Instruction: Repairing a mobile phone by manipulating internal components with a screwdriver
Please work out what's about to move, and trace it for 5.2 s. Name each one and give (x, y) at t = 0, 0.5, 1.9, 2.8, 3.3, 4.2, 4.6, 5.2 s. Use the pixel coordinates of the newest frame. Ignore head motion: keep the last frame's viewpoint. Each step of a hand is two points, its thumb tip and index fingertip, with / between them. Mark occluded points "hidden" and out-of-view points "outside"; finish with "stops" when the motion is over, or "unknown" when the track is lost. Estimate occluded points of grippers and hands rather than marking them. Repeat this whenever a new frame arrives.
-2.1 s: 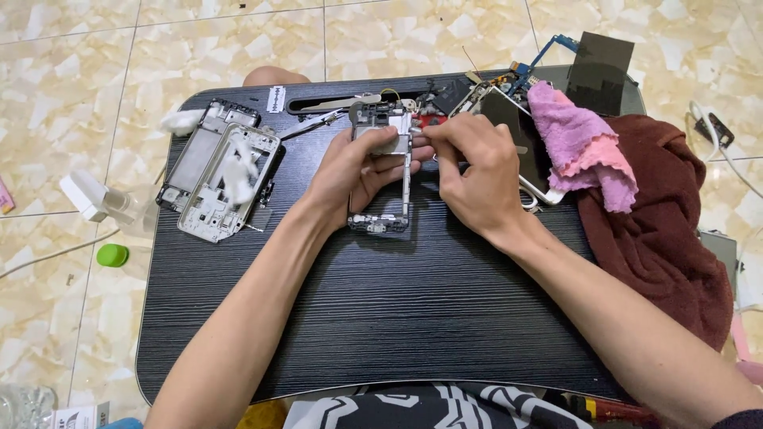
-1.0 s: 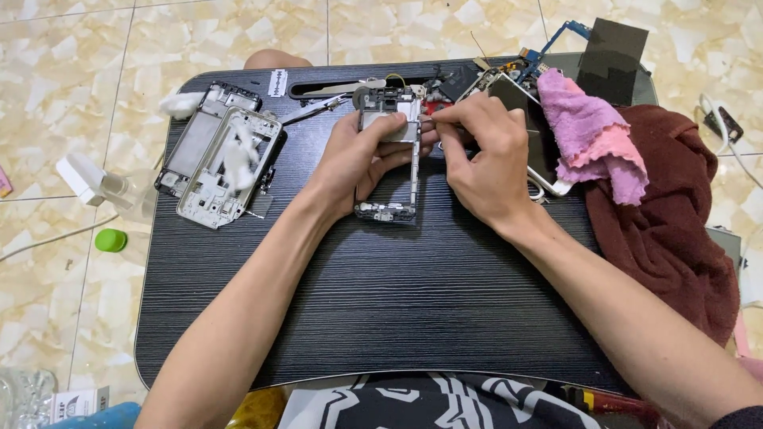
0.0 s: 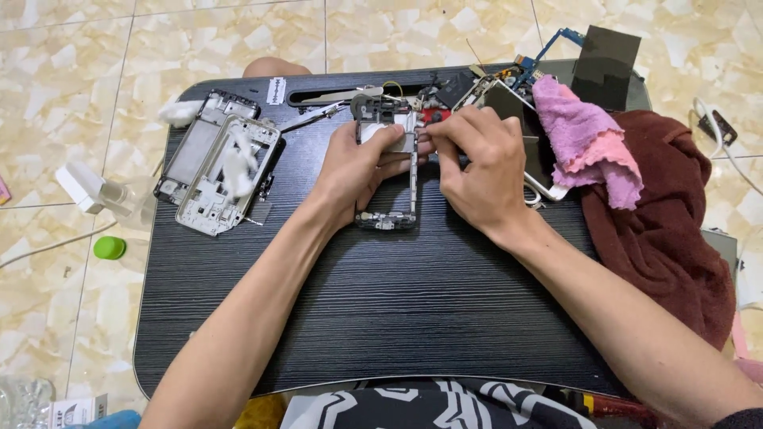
phone inner frame with metal shield: (392, 148) (391, 147) (373, 163) (374, 186) stops
thin metal screwdriver bit: (423, 131) (423, 133) (421, 143) (410, 168) stops
left hand: (409, 118)/(400, 128) (407, 119)/(402, 127) (387, 139)/(357, 134) (399, 144)/(393, 98) stops
right hand: (437, 130)/(427, 137) (437, 132)/(427, 137) (436, 150)/(432, 152) (417, 165)/(416, 167) stops

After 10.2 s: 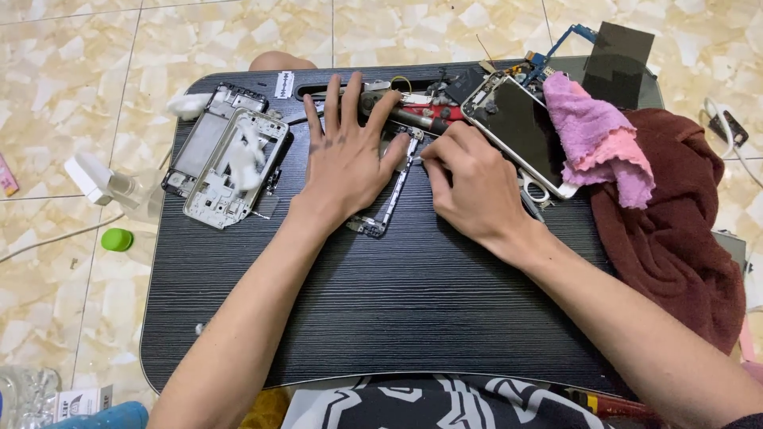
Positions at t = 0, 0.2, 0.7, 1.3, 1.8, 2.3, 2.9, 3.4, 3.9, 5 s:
thin metal screwdriver bit: (420, 160) (417, 162) (420, 159) (421, 158) (428, 140) (414, 147) stops
left hand: (405, 134)/(399, 90) (406, 133)/(400, 83) (400, 136)/(404, 90) (398, 144)/(400, 138) (395, 140)/(393, 129) (401, 135)/(388, 132) (401, 137)/(391, 136) stops
right hand: (427, 156)/(430, 159) (423, 161)/(426, 162) (428, 155)/(429, 159) (429, 158)/(428, 161) (438, 145)/(432, 145) (424, 150)/(424, 146) stops

